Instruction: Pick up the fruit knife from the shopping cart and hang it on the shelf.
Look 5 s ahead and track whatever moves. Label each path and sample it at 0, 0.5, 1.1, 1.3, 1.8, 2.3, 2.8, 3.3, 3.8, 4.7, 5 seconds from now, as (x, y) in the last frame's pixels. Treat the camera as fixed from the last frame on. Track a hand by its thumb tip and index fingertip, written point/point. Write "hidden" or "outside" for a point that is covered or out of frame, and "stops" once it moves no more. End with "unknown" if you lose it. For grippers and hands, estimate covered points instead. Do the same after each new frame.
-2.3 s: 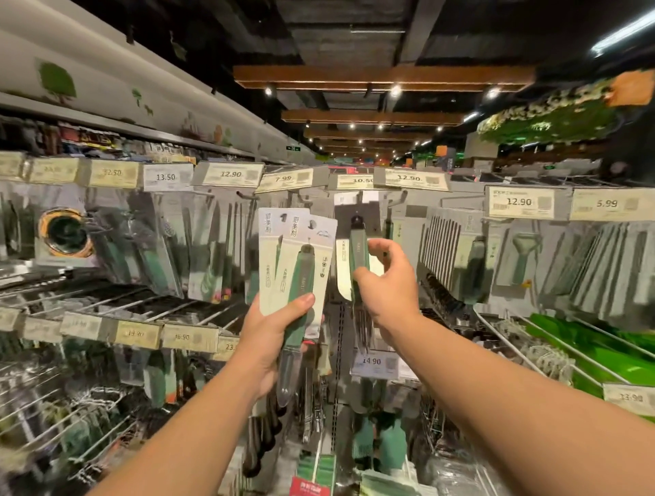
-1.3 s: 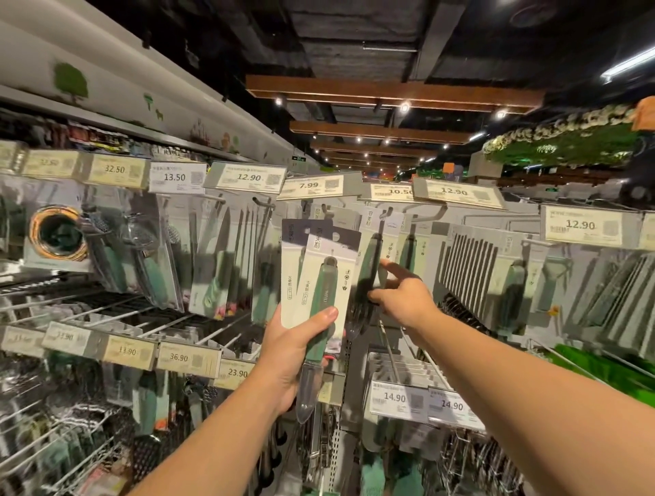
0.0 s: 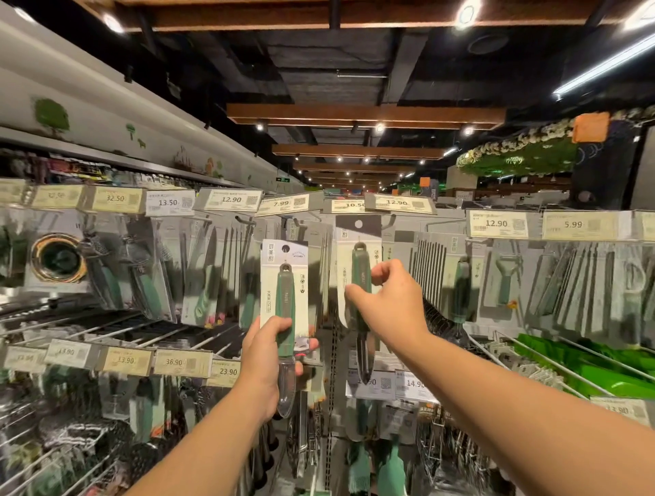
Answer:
green fruit knife on card: (360, 286) (350, 278) (345, 273) (345, 273) hidden hidden hidden hidden hidden hidden hidden
green fruit knife on card: (285, 309) (284, 307) (285, 302) (296, 303) (341, 295) (363, 279) (349, 274) (345, 270) hidden hidden hidden
green fruit knife on card: hidden hidden hidden hidden (314, 293) (292, 307) (289, 298) (303, 293) (351, 286) (355, 278) (350, 274)
left hand: (290, 322)/(293, 316) (289, 317)/(290, 312) (281, 308)/(293, 304) (293, 306)/(301, 302) (328, 316)/(325, 292) (299, 315)/(286, 298) (293, 309)/(292, 292) (309, 307)/(310, 292) (328, 329)/(338, 311) (295, 316)/(287, 296) (305, 314)/(298, 294)
right hand: (350, 286)/(370, 275) (343, 275)/(360, 269) (355, 280)/(358, 280) (340, 276)/(345, 274) (328, 301)/(353, 298) (353, 273)/(373, 267) (353, 282)/(355, 280) (340, 278)/(347, 275) (344, 303)/(361, 286) (347, 280)/(367, 272) (343, 282)/(360, 275)

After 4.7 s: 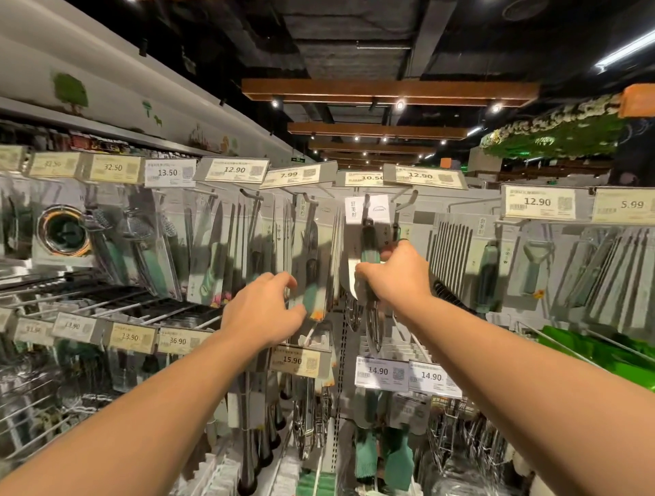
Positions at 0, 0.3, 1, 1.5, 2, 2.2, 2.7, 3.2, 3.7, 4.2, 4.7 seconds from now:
left hand: (302, 299)/(295, 277) (313, 298)/(307, 276) (238, 390)/(209, 363) unknown
right hand: (361, 263)/(382, 255) (356, 265)/(375, 258) (275, 367)/(279, 351) unknown

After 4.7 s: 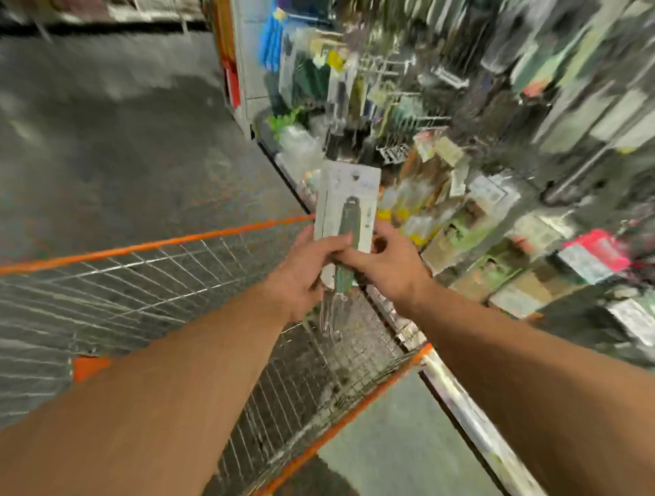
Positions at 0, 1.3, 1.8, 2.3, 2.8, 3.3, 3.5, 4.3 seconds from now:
green fruit knife on card: (347, 238) hidden outside outside hidden hidden hidden hidden

